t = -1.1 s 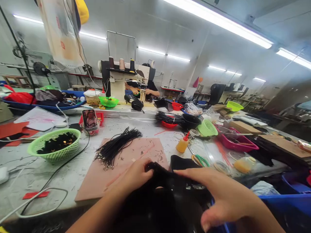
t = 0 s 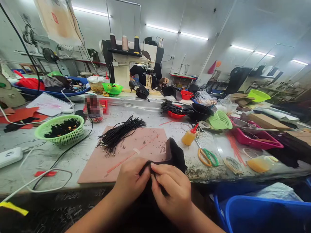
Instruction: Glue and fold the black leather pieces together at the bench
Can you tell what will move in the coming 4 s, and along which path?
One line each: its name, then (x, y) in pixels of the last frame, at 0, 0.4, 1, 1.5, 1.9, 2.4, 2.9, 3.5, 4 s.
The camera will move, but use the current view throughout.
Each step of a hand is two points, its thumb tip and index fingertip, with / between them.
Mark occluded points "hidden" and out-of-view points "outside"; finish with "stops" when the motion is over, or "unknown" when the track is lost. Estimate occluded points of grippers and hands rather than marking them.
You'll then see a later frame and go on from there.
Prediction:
black leather boot upper: (158, 181) (156, 181) (153, 182) (148, 189) (152, 187) (147, 179) (153, 187) (157, 187) (156, 188)
left hand: (147, 165)/(147, 175) (147, 165)/(149, 174) (145, 170)/(150, 172) (141, 161)/(147, 157) (131, 173)/(136, 162) (133, 161)/(132, 159) (144, 167)/(150, 157) (147, 169)/(155, 160) (150, 166)/(158, 159)
right hand: (157, 176)/(153, 185) (156, 175)/(153, 184) (154, 172)/(152, 182) (144, 183)/(147, 165) (154, 174)/(144, 178) (150, 166)/(150, 167) (150, 163)/(155, 166) (152, 162)/(158, 165) (152, 162)/(159, 166)

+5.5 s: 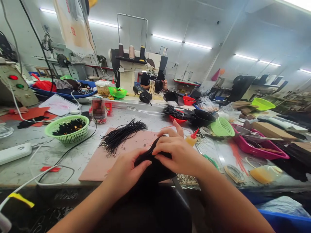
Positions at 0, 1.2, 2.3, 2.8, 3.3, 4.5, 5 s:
black leather boot upper: (155, 178) (155, 181) (154, 177) (153, 176) (155, 172) stops
left hand: (150, 160)/(154, 153) (150, 156)/(155, 156) (151, 154)/(153, 155) (153, 153)/(156, 153) (153, 153)/(158, 153) (157, 153)/(159, 154) (157, 151)/(158, 157)
right hand: (158, 155)/(154, 157) (154, 153)/(154, 152) (153, 148)/(153, 150) (153, 147)/(153, 149) (158, 143)/(156, 142) (155, 148)/(156, 149) (157, 144)/(156, 147)

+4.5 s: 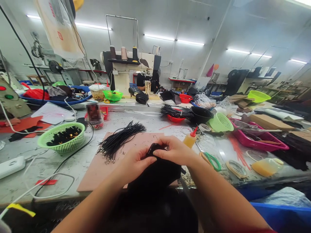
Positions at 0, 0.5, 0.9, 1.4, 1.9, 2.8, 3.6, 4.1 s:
black leather boot upper: (155, 178) (156, 179) (154, 179) (150, 184) (152, 176) (163, 202) (161, 209) (157, 208)
left hand: (156, 158)/(159, 159) (157, 156)/(158, 162) (153, 159)/(157, 160) (151, 158)/(152, 162) (139, 163)/(139, 162) (159, 176)/(165, 169) (158, 173)/(163, 164) (152, 177)/(158, 166)
right hand: (154, 153)/(155, 153) (156, 148)/(155, 152) (159, 154)/(156, 154) (157, 158)/(155, 162) (193, 145)/(183, 133) (167, 182)/(179, 193) (167, 183)/(173, 197) (163, 182)/(169, 197)

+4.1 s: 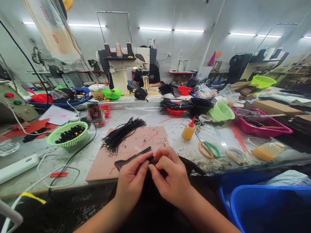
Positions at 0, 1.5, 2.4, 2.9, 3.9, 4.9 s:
black leather boot upper: (151, 186) (150, 186) (149, 186) (150, 185) (156, 174) (154, 184)
left hand: (147, 162)/(153, 153) (145, 160)/(150, 154) (145, 160)/(148, 155) (140, 158)/(141, 156) (141, 159)/(133, 164) (139, 169)/(143, 162)
right hand: (155, 166)/(160, 177) (156, 163)/(155, 170) (157, 159)/(157, 167) (159, 159)/(160, 164) (165, 161)/(164, 166) (154, 163)/(153, 164)

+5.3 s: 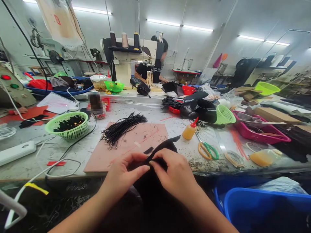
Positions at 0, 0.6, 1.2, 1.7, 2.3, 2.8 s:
left hand: (147, 166)/(148, 159) (147, 163)/(148, 162) (149, 165)/(154, 163) (153, 165)/(159, 162) (152, 164)/(160, 160) (152, 161)/(157, 164)
right hand: (154, 161)/(153, 162) (154, 159)/(155, 160) (160, 157)/(163, 162) (159, 161)/(161, 165) (159, 159)/(160, 165) (158, 161)/(162, 163)

